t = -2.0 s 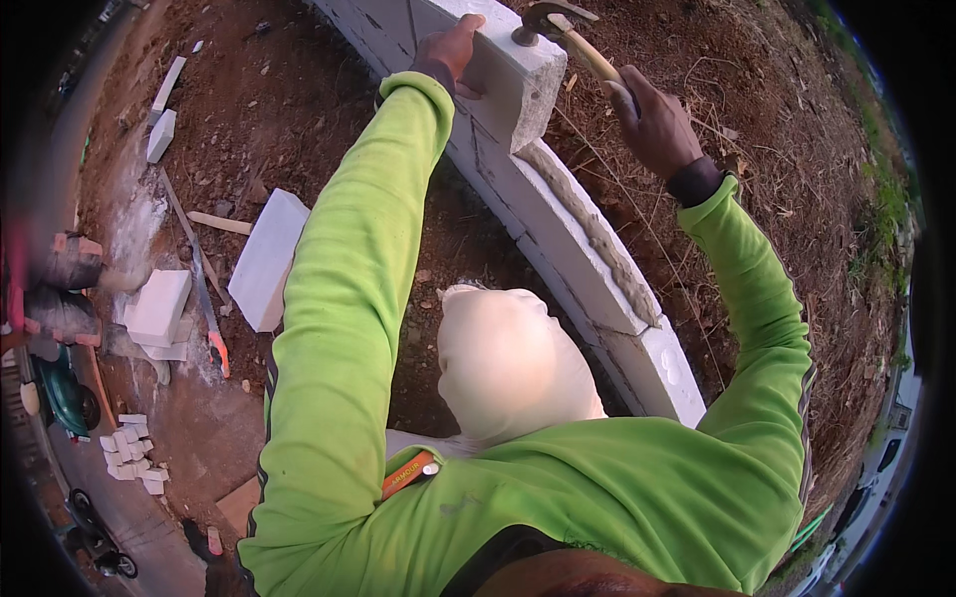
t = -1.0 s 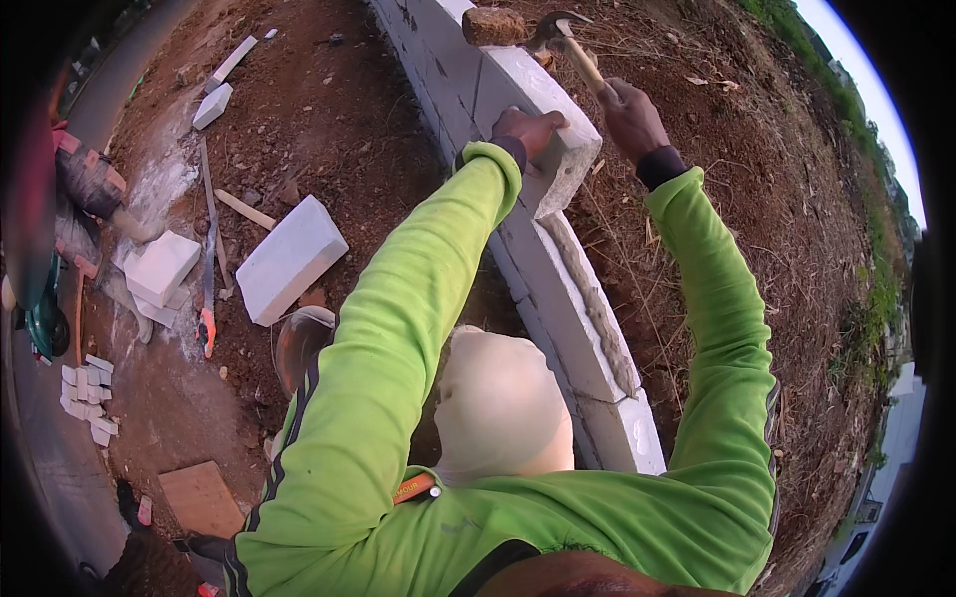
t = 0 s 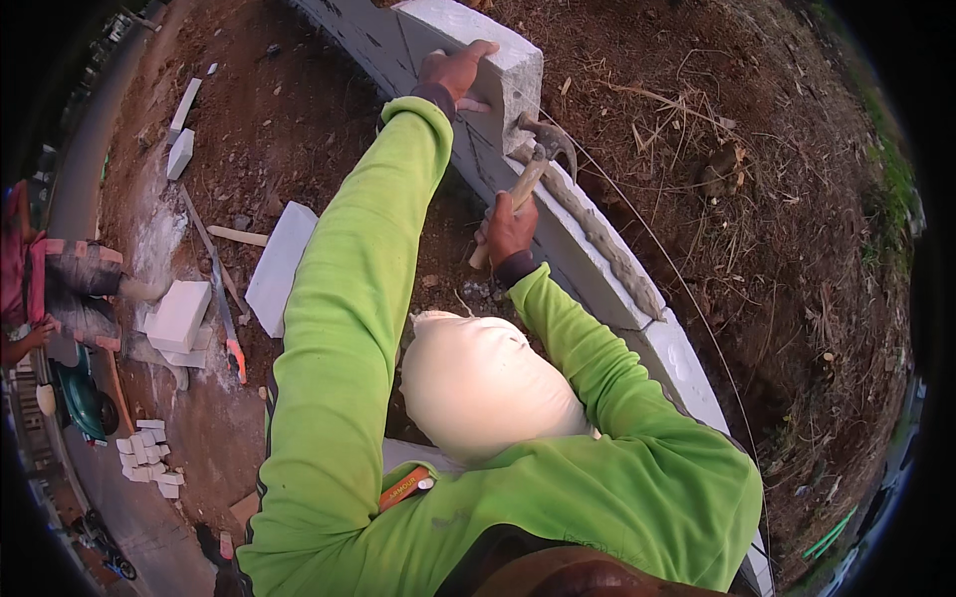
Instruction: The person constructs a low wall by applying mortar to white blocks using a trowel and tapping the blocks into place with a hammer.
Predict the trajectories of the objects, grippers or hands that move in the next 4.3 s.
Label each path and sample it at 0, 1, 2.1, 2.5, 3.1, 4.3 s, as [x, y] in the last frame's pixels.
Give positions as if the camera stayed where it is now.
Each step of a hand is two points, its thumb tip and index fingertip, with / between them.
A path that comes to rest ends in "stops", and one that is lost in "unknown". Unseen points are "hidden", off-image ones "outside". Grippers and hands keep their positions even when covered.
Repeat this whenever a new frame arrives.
claw hammer with wooden handle: [524, 185] [450, 325] [449, 337] stops
metal mortar trowel: hidden [373, 383] [420, 307] [474, 282] [480, 265] [515, 220]
mortar bucket: [298, 351] [298, 351] [326, 371] [326, 373] [336, 357] [340, 357]
left hand: [500, 49]/[460, 60] [296, 395]/[292, 398] [314, 369]/[316, 366] [312, 370]/[317, 367] [311, 377]/[314, 371] [299, 384]/[305, 380]
right hand: [503, 196]/[508, 202] [464, 335]/[475, 321] [463, 320]/[440, 305] [499, 327]/[491, 306] [516, 294]/[519, 287] [497, 255]/[509, 250]

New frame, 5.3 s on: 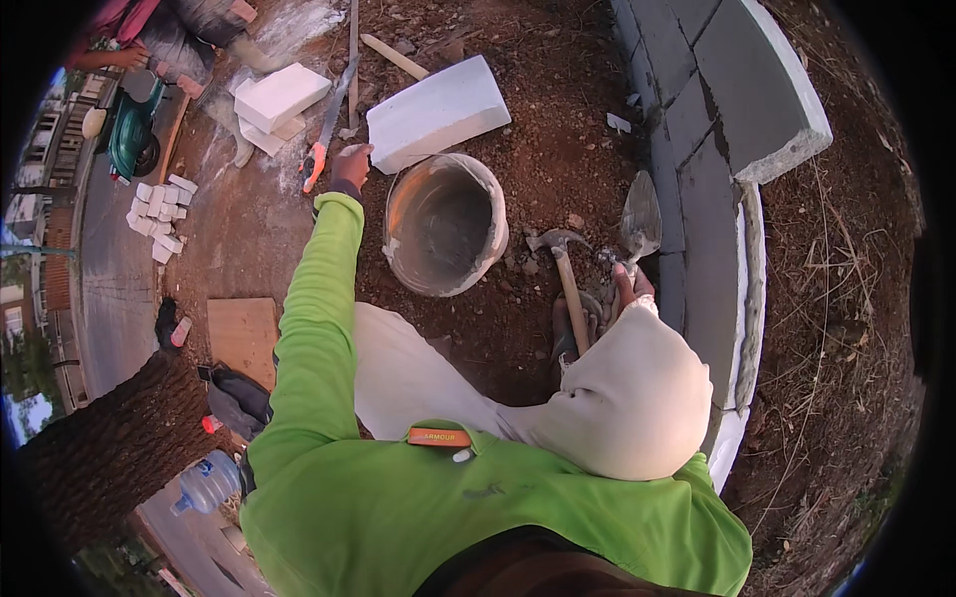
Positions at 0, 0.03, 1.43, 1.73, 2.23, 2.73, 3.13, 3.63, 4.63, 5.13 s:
metal mortar trowel: [638, 242] [641, 242] [664, 269] [693, 241] [497, 173] [461, 216] [446, 240] [481, 220] [373, 206] [441, 188]
large white block: [438, 115] [438, 115] [438, 61] [337, 106] [256, 295] [339, 311] [347, 308] [351, 308] stops
left hand: [374, 144]/[370, 150] [376, 143]/[373, 150] [377, 79]/[397, 76] [268, 164]/[289, 121] [266, 357]/[238, 345] [353, 345]/[321, 344] [366, 346]/[327, 339] [375, 361]/[332, 350] stops
right hand: [630, 269]/[625, 277] [630, 268]/[625, 274] [633, 300]/[634, 304] [658, 279]/[660, 287] [530, 189]/[534, 162] [447, 215]/[460, 197] [468, 231]/[471, 221] [497, 211]/[526, 204] [411, 236]/[402, 205] [488, 208]/[480, 182]

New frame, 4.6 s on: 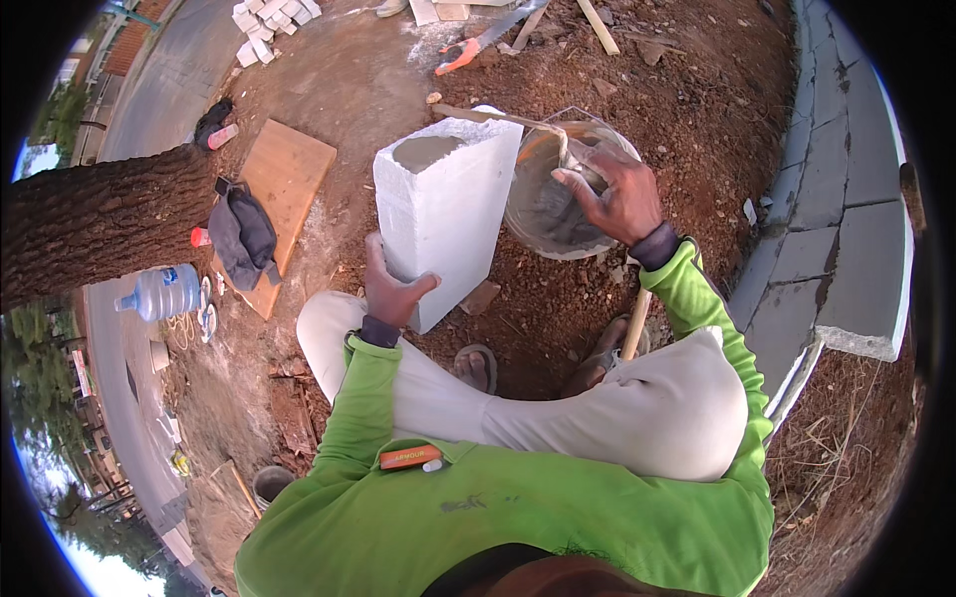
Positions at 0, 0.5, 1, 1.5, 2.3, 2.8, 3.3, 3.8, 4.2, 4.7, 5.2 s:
metal mortar trowel: [545, 130] [619, 163] [575, 212] [630, 183] [562, 132] [627, 161] [580, 205] [643, 198] [555, 118] [585, 141] [584, 167]
right hand: [564, 182]/[571, 149] [648, 210]/[654, 183] [596, 218]/[606, 207] [669, 201]/[666, 205] [574, 179]/[586, 153] [654, 200]/[655, 180] [596, 209]/[605, 200] [681, 201]/[685, 206] [568, 162]/[581, 144] [596, 188]/[611, 165] [603, 225]/[611, 190]

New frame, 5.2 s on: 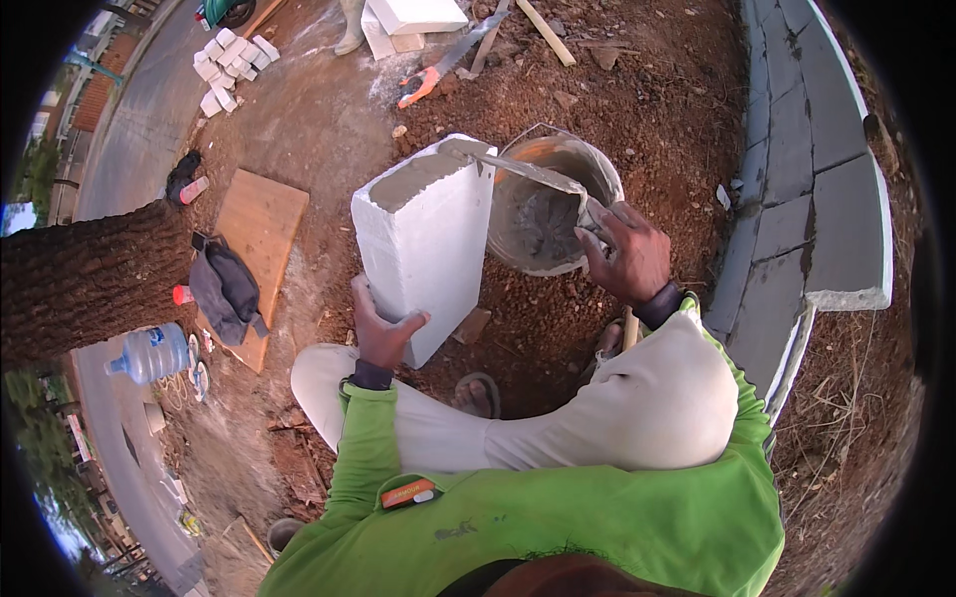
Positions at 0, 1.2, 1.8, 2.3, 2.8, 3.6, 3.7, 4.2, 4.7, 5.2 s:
large white block: [426, 243] [412, 245] [359, 195] outside hidden [816, 433] [814, 426] [818, 400] [814, 399] [809, 416]
left hand: [423, 313]/[382, 273] [417, 301]/[377, 274] [305, 291]/[304, 233] outside [565, 41]/[553, 21] [454, 144]/[451, 138] [454, 148]/[451, 142] [453, 164]/[450, 161] [455, 162]/[456, 161] [461, 152]/[457, 153]
right hand: [587, 236]/[590, 200] [598, 239]/[600, 221] [558, 238]/[546, 137] unknown

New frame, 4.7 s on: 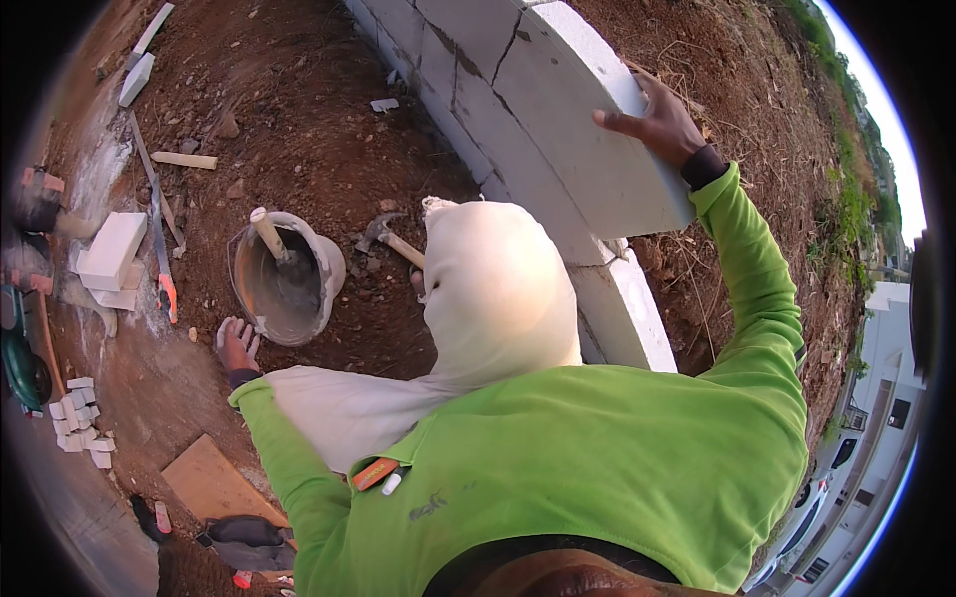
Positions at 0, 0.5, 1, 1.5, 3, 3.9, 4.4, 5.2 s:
claw hammer with wooden handle: [403, 248] [403, 248] [403, 248] [403, 248] [403, 248] [395, 229] hidden hidden
left hand: [227, 320]/[229, 316] [223, 310]/[225, 310] [228, 308]/[228, 305] [227, 315]/[228, 308] [238, 290]/[237, 287] [222, 279]/[202, 269] [373, 185]/[380, 165] [399, 219]/[392, 194]
right hand: [600, 119]/[621, 82] [599, 119]/[617, 61] [599, 126]/[625, 82] [594, 122]/[621, 88] [632, 125]/[632, 106] [464, 250]/[460, 246] [551, 436]/[539, 392] [523, 313]/[523, 299]

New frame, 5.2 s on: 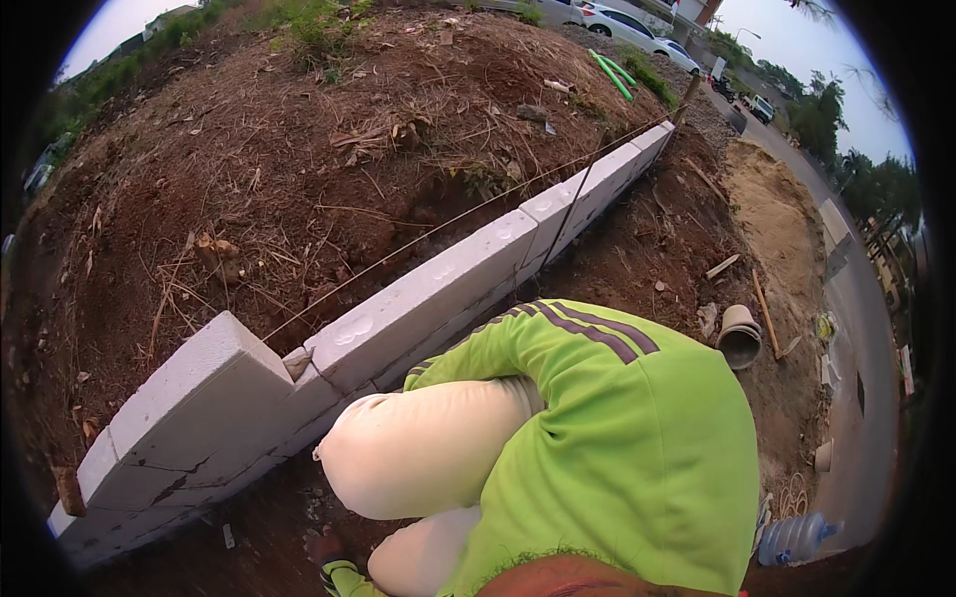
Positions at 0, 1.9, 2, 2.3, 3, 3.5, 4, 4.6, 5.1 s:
claw hammer with wooden handle: hidden [326, 344] [317, 351] [321, 357] [324, 341] [319, 352] [318, 356] [325, 350] [349, 351]
left hand: [328, 528]/[307, 532] [162, 388]/[173, 399] [162, 388]/[173, 398] [161, 387]/[173, 392] [161, 386]/[175, 397] [164, 389]/[175, 404] [164, 390]/[176, 401] [166, 388]/[174, 411] [166, 385]/[176, 412]
right hand: [379, 444]/[370, 441] [330, 356]/[331, 364] [326, 362]/[329, 368] [327, 370]/[325, 372] [330, 360]/[327, 364] [326, 365]/[322, 366] [325, 370]/[319, 365] [325, 370]/[317, 365] [354, 362]/[348, 359]

